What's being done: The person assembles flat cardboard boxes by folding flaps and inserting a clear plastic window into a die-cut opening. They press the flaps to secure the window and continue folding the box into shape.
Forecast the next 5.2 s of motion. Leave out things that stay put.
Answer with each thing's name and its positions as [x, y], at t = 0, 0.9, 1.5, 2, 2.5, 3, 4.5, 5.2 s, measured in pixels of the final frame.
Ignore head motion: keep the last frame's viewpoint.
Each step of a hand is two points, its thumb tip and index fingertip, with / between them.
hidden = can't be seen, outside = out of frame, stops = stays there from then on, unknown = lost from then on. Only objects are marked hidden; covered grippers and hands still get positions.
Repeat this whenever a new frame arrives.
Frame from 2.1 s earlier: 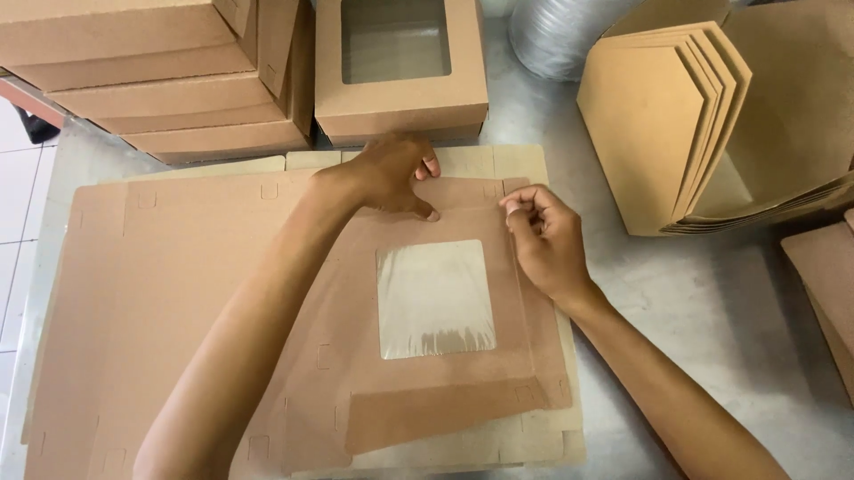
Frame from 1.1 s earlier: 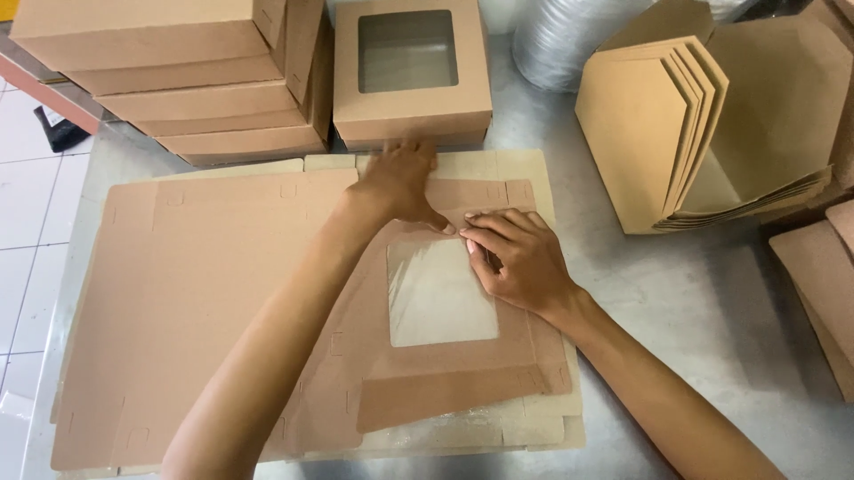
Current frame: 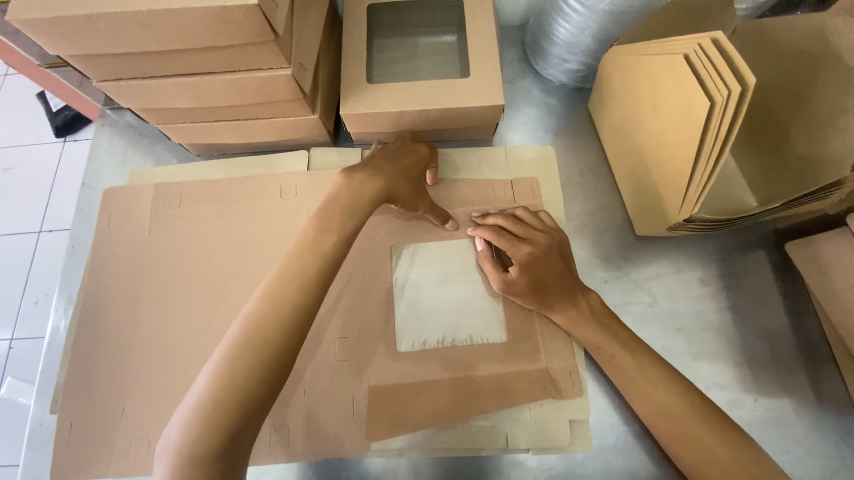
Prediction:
left hand: [445, 233]/[428, 185] [398, 238]/[386, 182] [370, 209]/[354, 186] [378, 229]/[361, 191] [382, 230]/[380, 172] [454, 201]/[445, 173] [486, 284]/[463, 237] [498, 297]/[463, 233]
right hand: [481, 238]/[468, 232] [482, 239]/[470, 234] [484, 239]/[475, 233] [476, 251]/[468, 249] [478, 245]/[472, 244] [482, 241]/[470, 225] [506, 214]/[495, 205] [504, 211]/[508, 203]

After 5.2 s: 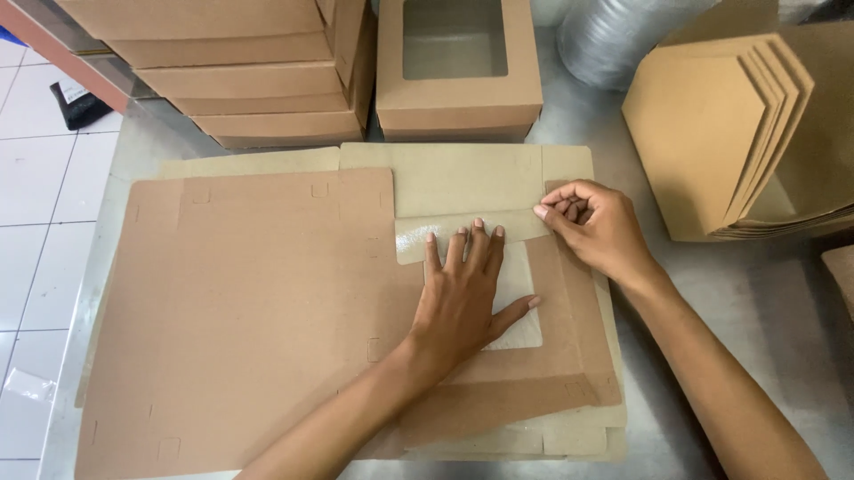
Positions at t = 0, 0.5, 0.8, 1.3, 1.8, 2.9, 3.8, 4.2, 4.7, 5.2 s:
left hand: [536, 301]/[499, 235] [526, 297]/[483, 241] [521, 301]/[462, 248] [518, 312]/[462, 248] [517, 315]/[460, 248] [519, 332]/[455, 248] [516, 333]/[456, 251] [513, 327]/[456, 243] [509, 321]/[469, 250] [528, 327]/[503, 257]
right hand: [541, 214]/[545, 206] [544, 214]/[552, 203] [546, 217]/[570, 219] [539, 213]/[598, 221] [489, 209]/[556, 173] [441, 219]/[497, 169] [402, 223]/[447, 175] [404, 217]/[438, 176] [478, 244]/[481, 223] [542, 227]/[548, 204]

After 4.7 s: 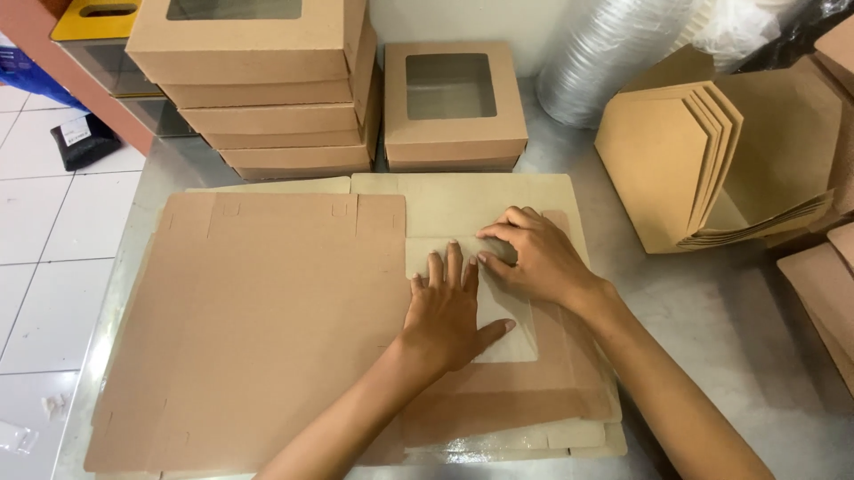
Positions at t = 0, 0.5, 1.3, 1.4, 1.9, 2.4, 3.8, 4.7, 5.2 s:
left hand: [510, 327]/[470, 266] [527, 334]/[501, 271] [535, 340]/[501, 271] [537, 342]/[501, 271] [539, 346]/[500, 270] [540, 350]/[501, 270] [536, 333]/[509, 271] [523, 329]/[506, 264] [467, 272]/[472, 245]
right hand: [479, 258]/[480, 240] [535, 242]/[538, 222] [533, 257]/[555, 209] [522, 256]/[546, 207] [489, 256]/[523, 204] [428, 251]/[459, 206] [545, 253]/[569, 238] [430, 248]/[463, 212] outside/[479, 420]

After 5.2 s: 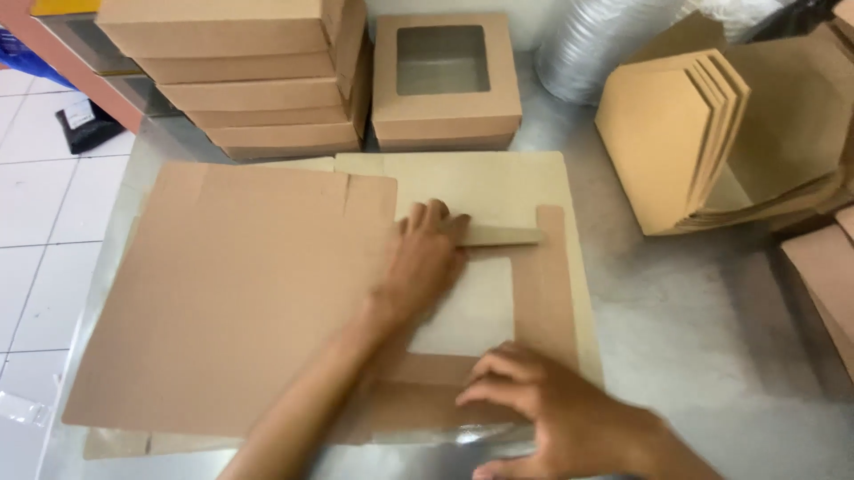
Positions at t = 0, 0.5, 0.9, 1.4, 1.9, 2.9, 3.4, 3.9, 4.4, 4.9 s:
flat kraft cardboard box blank with clear window: [342, 300] [366, 289] [350, 147] [390, 314] [361, 344] [350, 347] [353, 343] [356, 340] [353, 343] [351, 345]
left hand: [459, 253]/[465, 226] [465, 174]/[448, 180] [484, 97]/[463, 137] [526, 471]/[518, 467] [469, 442]/[463, 451] [509, 401]/[490, 296] [505, 399]/[463, 274] [503, 396]/[463, 279] [504, 397]/[452, 284] [502, 390]/[462, 285]
right hand: [477, 464]/[462, 402] [489, 428]/[461, 419] [482, 313]/[453, 309] [503, 243]/[507, 221] [560, 194]/[515, 214] [470, 257]/[479, 242] [474, 316]/[466, 264] [516, 308]/[535, 249] [464, 301]/[484, 243] [412, 304]/[419, 247]

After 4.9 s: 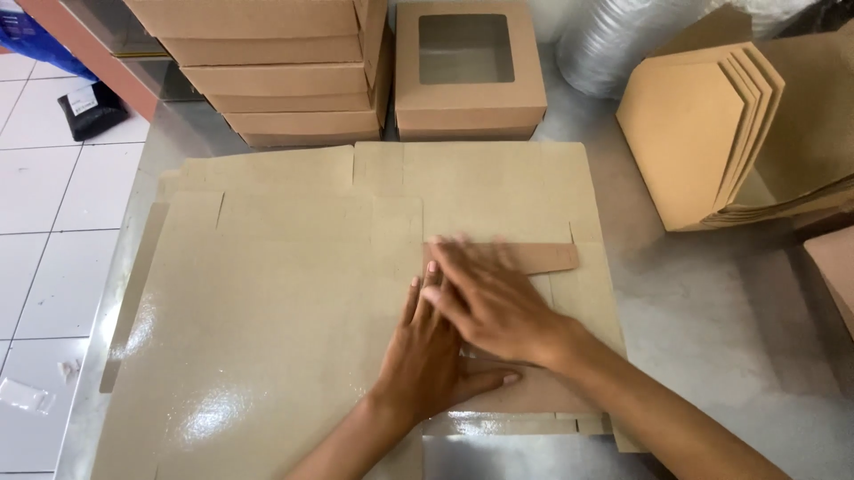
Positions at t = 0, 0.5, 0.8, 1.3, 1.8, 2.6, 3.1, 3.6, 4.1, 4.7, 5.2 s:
flat kraft cardboard box blank with clear window: [367, 329] [368, 327] [370, 326] [378, 332] [407, 299] [405, 288] [404, 281] [401, 281] [408, 282] stops
left hand: [516, 376]/[479, 271] [505, 380]/[467, 277] [502, 368]/[465, 274] [484, 405]/[472, 379] [509, 379]/[504, 342] [436, 438]/[448, 331] [423, 407]/[435, 314] [406, 432]/[428, 311] [390, 379]/[418, 369] [423, 407]/[428, 351] [429, 340]/[426, 346]
right hand: [430, 288]/[435, 233] [461, 297]/[449, 251] [501, 455]/[511, 369] [534, 417]/[530, 364] [586, 334]/[564, 330] [502, 363]/[497, 351] [468, 390]/[467, 349] [470, 391]/[458, 350] [469, 419]/[447, 348] [487, 382]/[454, 354] [489, 339]/[473, 297]

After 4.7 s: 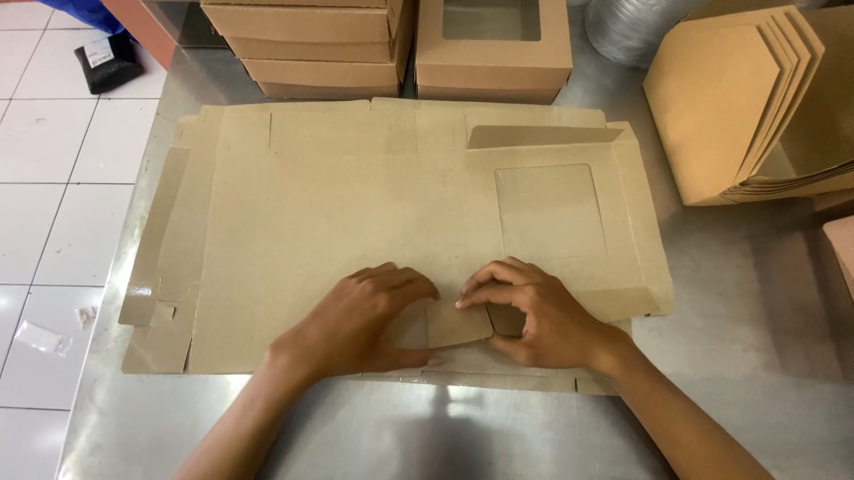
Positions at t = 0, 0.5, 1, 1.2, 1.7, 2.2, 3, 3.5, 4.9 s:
left hand: [428, 356]/[435, 305] [437, 294]/[434, 300] [437, 261]/[420, 271] [438, 256]/[421, 262] [446, 283]/[441, 281] [444, 282]/[441, 278] [435, 282]/[442, 277] [435, 277]/[443, 277] [426, 265]/[443, 262]
right hand: [491, 338]/[461, 310] [496, 298]/[483, 257] [493, 285]/[482, 278] [473, 295]/[458, 282] [477, 289]/[464, 272] [474, 286]/[480, 226] [473, 289]/[476, 229] [460, 289]/[481, 219] [430, 326]/[425, 292]

